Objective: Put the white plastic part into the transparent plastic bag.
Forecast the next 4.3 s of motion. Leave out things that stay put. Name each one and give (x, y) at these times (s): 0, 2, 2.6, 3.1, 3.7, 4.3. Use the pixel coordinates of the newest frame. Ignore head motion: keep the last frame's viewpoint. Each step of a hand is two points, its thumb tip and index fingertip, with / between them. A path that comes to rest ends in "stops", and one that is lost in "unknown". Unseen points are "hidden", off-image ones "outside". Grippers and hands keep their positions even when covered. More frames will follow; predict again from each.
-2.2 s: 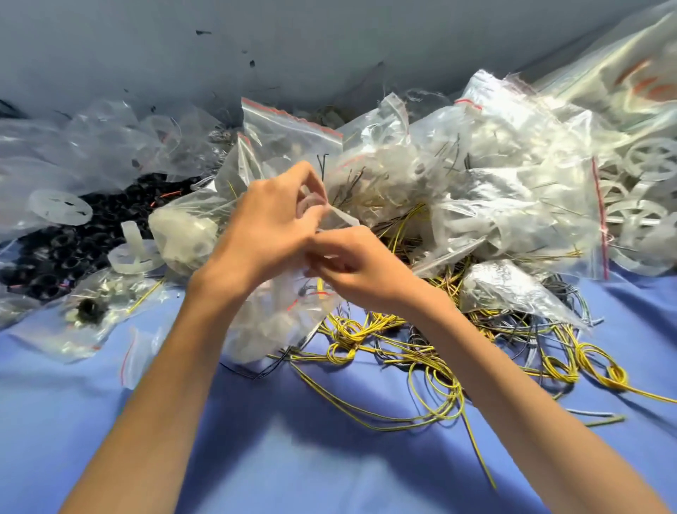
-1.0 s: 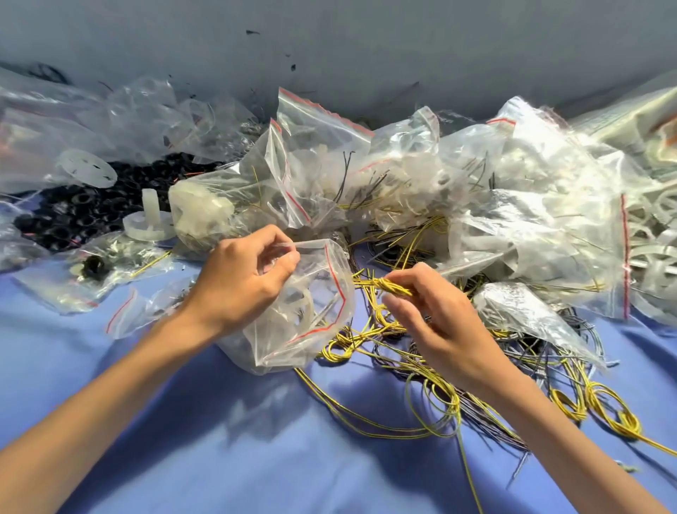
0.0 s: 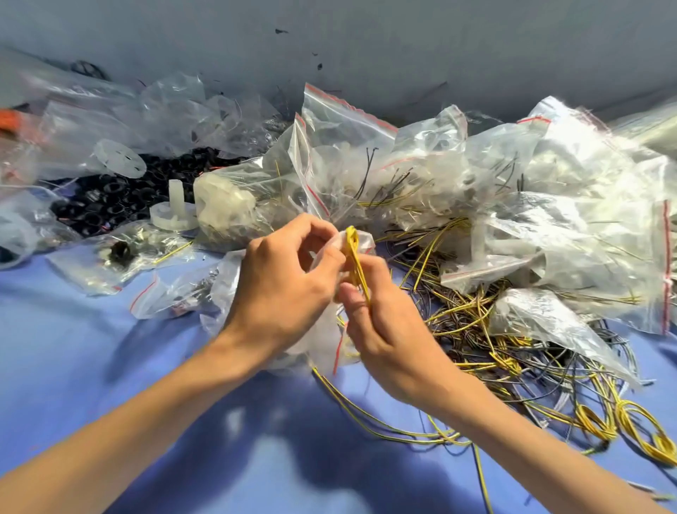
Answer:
clear zip bag with red seal: (312, 334) (301, 275) (282, 246) (292, 250) (297, 270) (290, 265)
white plastic wheel part: hidden hidden (242, 267) (252, 268) (259, 273) (248, 268)
coiled yellow cable: (358, 263) (262, 267) (264, 245) (282, 248) (273, 254) (260, 250)
knotted black cable: (287, 324) (287, 324) (295, 327) (316, 298) (378, 234) (382, 213)
left hand: (342, 237)/(339, 248) (354, 209)/(378, 209) (283, 159)/(319, 172) (340, 195)/(335, 195) (362, 221)/(341, 233) (373, 181)/(350, 234)
right hand: (339, 287)/(330, 275) (292, 265)/(286, 237) (317, 321)/(309, 304) (312, 304)/(308, 294) (362, 241)/(340, 234) (386, 202)/(328, 208)

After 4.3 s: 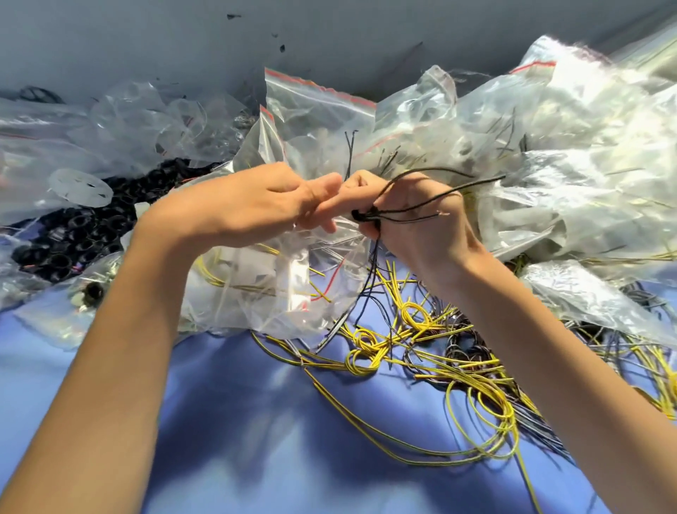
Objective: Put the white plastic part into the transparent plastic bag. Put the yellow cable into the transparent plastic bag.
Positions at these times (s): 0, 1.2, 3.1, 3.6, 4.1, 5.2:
clear zip bag with red seal: (277, 284) (275, 287) (273, 276) (343, 297) (356, 277) (331, 273)
white plastic wheel part: (227, 297) (226, 298) (239, 287) (274, 287) (298, 287) (297, 295)
coiled yellow cable: (238, 273) (234, 274) (221, 250) (269, 260) (296, 265) (289, 276)
knotted black cable: (372, 216) (303, 217) (325, 223) (326, 251) (327, 272) (303, 259)
left hand: (356, 171)/(341, 234) (346, 230)/(337, 241) (323, 161)/(351, 166) (398, 182)/(436, 184) (318, 195)/(335, 163) (300, 253)/(307, 245)
right hand: (375, 193)/(309, 211) (312, 224)/(325, 229) (314, 194)/(314, 218) unknown

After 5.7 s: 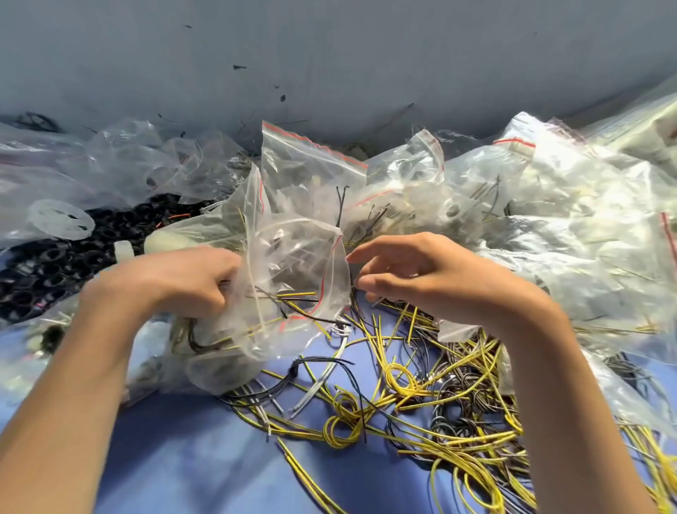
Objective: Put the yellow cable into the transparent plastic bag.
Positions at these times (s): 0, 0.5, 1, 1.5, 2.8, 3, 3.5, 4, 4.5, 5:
clear zip bag with red seal: (264, 302) (248, 300) (262, 311) (270, 325) (260, 334) (263, 340) (257, 328) (252, 315) (259, 315) (302, 334)
white plastic wheel part: (222, 355) (210, 356) (209, 354) hidden hidden hidden hidden hidden hidden (259, 362)
coiled yellow cable: (227, 334) (222, 323) (195, 331) (214, 354) (194, 340) (196, 340) (191, 332) (187, 336) (193, 345) (240, 368)
knotted black cable: (238, 323) (248, 300) (257, 319) (271, 327) (275, 327) (281, 331) (273, 327) (267, 312) (275, 314) (263, 359)
knotted grey-white cable: (333, 344) (338, 336) (337, 339) (351, 333) (322, 245) (325, 256) (315, 245) (342, 233) (330, 252) (292, 325)
left hand: (226, 310)/(235, 305) (215, 293)/(228, 281) (296, 191)/(317, 186) (316, 256)/(361, 228) (328, 254)/(336, 246) (326, 261)/(344, 264) (295, 254)/(327, 247) (295, 228)/(311, 217) (309, 239)/(281, 263) (368, 230)/(374, 241)
right hand: (353, 279)/(339, 265) (329, 342)/(323, 323) (327, 339)/(326, 313) (356, 308)/(343, 307) (311, 265)/(308, 216) (315, 278)/(308, 216) (331, 252)/(319, 254) (362, 232)/(342, 239) (348, 256)/(341, 260) (317, 320)/(308, 321)

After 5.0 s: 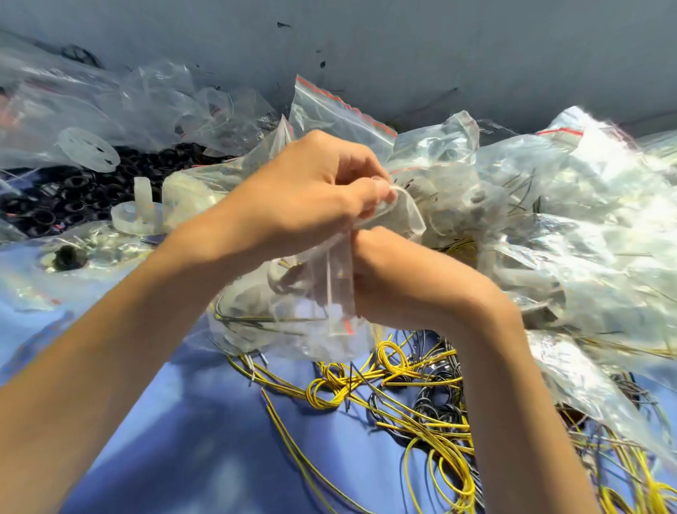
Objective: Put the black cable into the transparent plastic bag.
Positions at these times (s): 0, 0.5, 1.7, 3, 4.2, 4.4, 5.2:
clear zip bag with red seal: (301, 297) (313, 275) (310, 294) (322, 295) (314, 291) (308, 300) (302, 313)
white plastic wheel part: (254, 313) (266, 307) (284, 317) (278, 317) (279, 322) (277, 318) (277, 334)
coiled yellow cable: (233, 307) (241, 291) (262, 323) (246, 318) (242, 327) (250, 329) (254, 350)
knotted black cable: (259, 313) (250, 301) (279, 311) (273, 328) (271, 333) (261, 314) (261, 323)
knotted grey-white cable: (291, 276) (291, 262) (315, 283) (301, 274) (292, 274) (289, 275) (274, 284)
small black ring: (69, 258) (69, 258) (69, 258) hidden (296, 212) (408, 181) hidden
left hand: (385, 193)/(389, 206) (374, 158)/(395, 158) (329, 246)/(293, 248) (198, 207)/(193, 210) (296, 213)/(301, 205) (393, 179)/(400, 170) (374, 256)/(376, 261)
right hand: (317, 278)/(308, 280) (333, 284)/(320, 254) (417, 210)/(387, 264) (412, 262)/(438, 278) (396, 265)/(400, 277) (385, 272)/(388, 282) (369, 265)/(366, 284)

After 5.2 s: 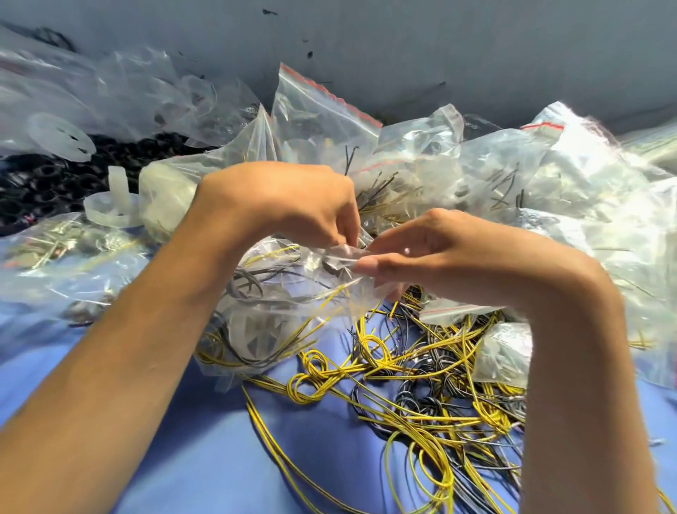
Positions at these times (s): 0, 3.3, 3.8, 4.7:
clear zip bag with red seal: (286, 307) (400, 288) (400, 309) (316, 296)
white plastic wheel part: (259, 329) (308, 319) (314, 337) (242, 327)
coiled yellow cable: (233, 344) (400, 310) (405, 326) (343, 293)
knotted black cable: (243, 318) hidden hidden (337, 298)
left hand: (357, 249)/(359, 254) (334, 268)/(328, 257) (353, 336)/(353, 288) (149, 302)/(145, 281)
right hand: (350, 258)/(347, 277) (467, 264)/(452, 264) (449, 242)/(431, 260) (425, 252)/(391, 241)

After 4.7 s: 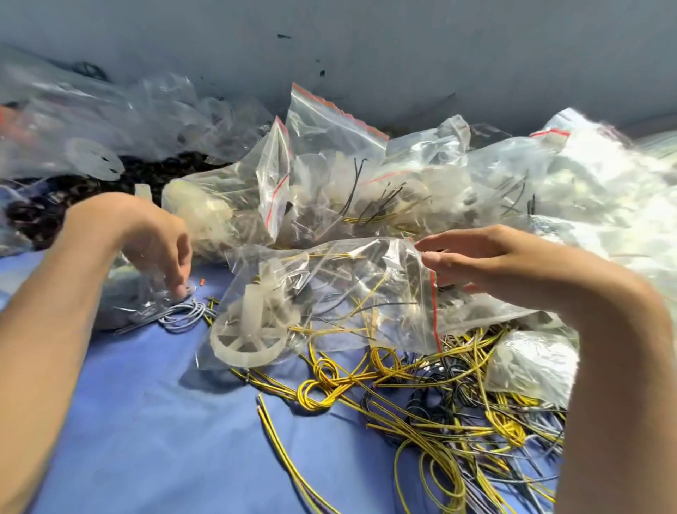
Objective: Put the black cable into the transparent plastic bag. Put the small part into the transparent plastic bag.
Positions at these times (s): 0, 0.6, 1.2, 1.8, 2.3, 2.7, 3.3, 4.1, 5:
clear zip bag with red seal: (323, 302) (332, 300) (332, 300) (332, 300) (352, 315) (357, 320) (348, 310) (365, 282) (365, 309)
white plastic wheel part: (250, 334) (250, 334) (250, 334) (250, 334) (250, 334) hidden hidden (290, 322) (313, 377)
coiled yellow cable: (344, 297) (344, 297) (344, 297) (344, 297) (344, 297) (344, 297) (354, 283) (367, 265) (370, 346)
knotted black cable: (338, 305) (338, 305) (338, 305) (338, 305) (344, 307) (349, 309) (355, 311) hidden hidden
small black ring: hidden hidden (299, 286) (299, 286) hidden hidden hidden (339, 296) hidden
small zip bag of metal parts: (143, 297) (239, 236) (438, 247) (423, 218) (450, 244) (447, 258) (457, 235) (493, 161) (385, 287)
left hand: (169, 309)/(167, 290) (307, 161)/(277, 169) (444, 130)/(424, 150) (400, 209)/(392, 208) (410, 282)/(414, 267) (400, 304)/(415, 314) (415, 263)/(393, 276) (451, 211)/(473, 192) (439, 142)/(440, 148)
right hand: (428, 259)/(398, 249) (402, 216)/(392, 222) (417, 203)/(430, 216) (414, 236)/(431, 246) (440, 226)/(459, 201) (445, 237)/(433, 215) (434, 234)/(460, 232) (451, 161)/(455, 145) (381, 247)/(382, 229)

